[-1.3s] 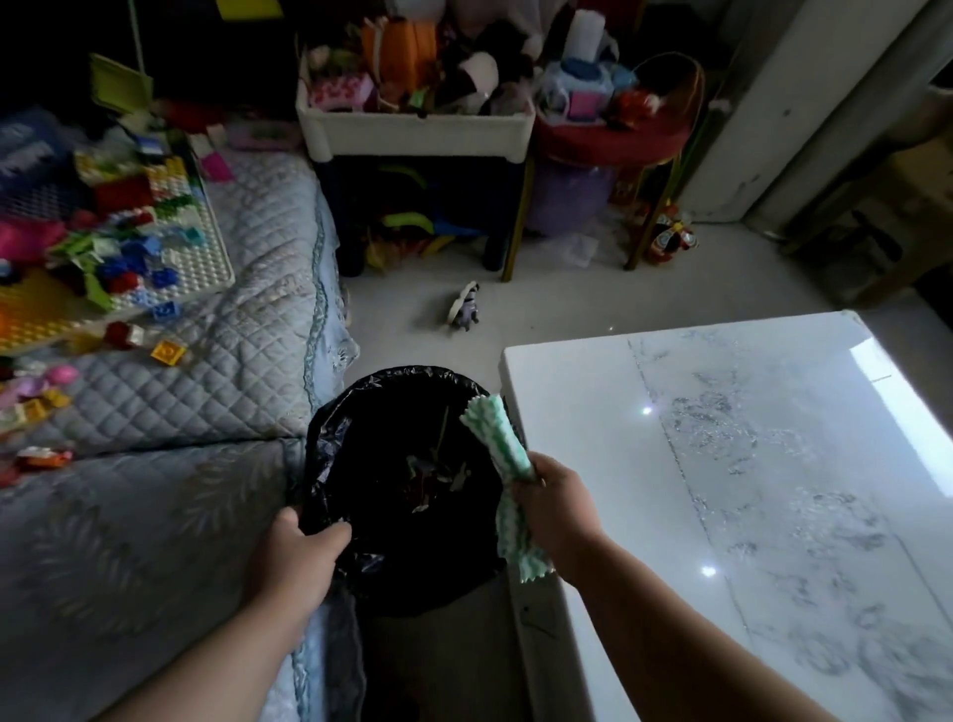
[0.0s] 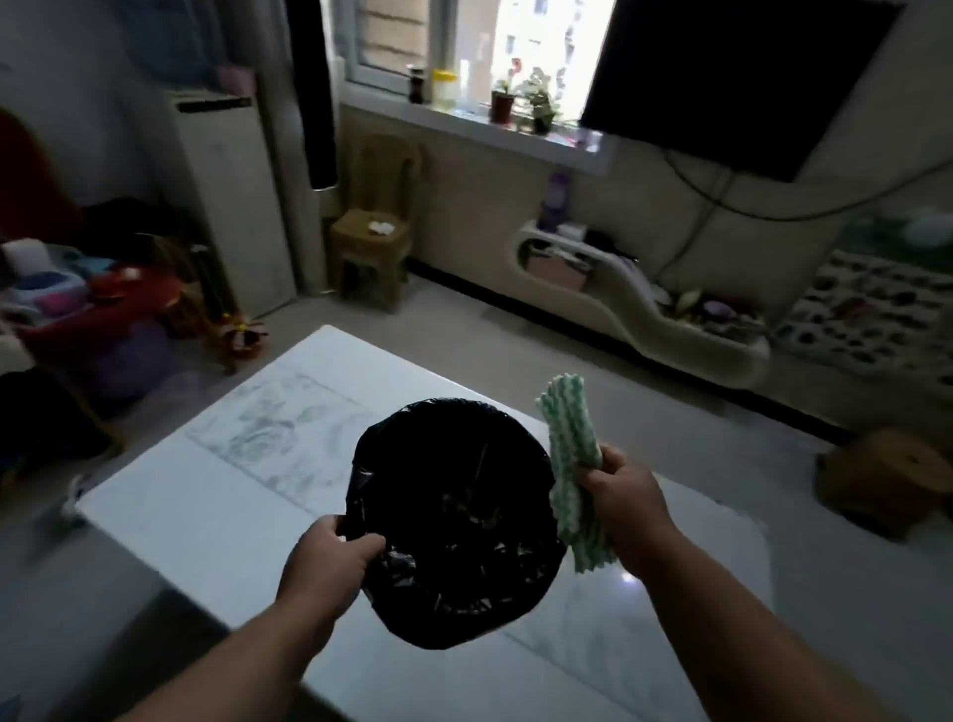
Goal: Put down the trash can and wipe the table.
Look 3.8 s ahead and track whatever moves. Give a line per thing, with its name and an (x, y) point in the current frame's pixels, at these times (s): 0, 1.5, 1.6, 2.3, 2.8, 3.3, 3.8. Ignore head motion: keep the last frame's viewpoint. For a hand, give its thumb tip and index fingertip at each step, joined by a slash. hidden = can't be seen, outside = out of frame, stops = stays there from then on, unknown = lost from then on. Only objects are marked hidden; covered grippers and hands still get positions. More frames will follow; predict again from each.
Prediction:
trash can with black bag: (456, 521) outside outside (890, 699) (858, 693) (880, 691) (919, 698)
green and white cloth: (573, 469) outside outside (939, 708) (907, 690) (927, 651) (829, 590)
left hand: (383, 540)/(368, 533) outside outside (848, 702)/(829, 698) (814, 704)/(809, 704) (839, 685)/(807, 671) (835, 659)/(797, 612)
right hand: (576, 480)/(559, 461) outside outside (947, 710)/(931, 697) (913, 691)/(899, 679) (927, 652)/(921, 639) (842, 595)/(820, 576)

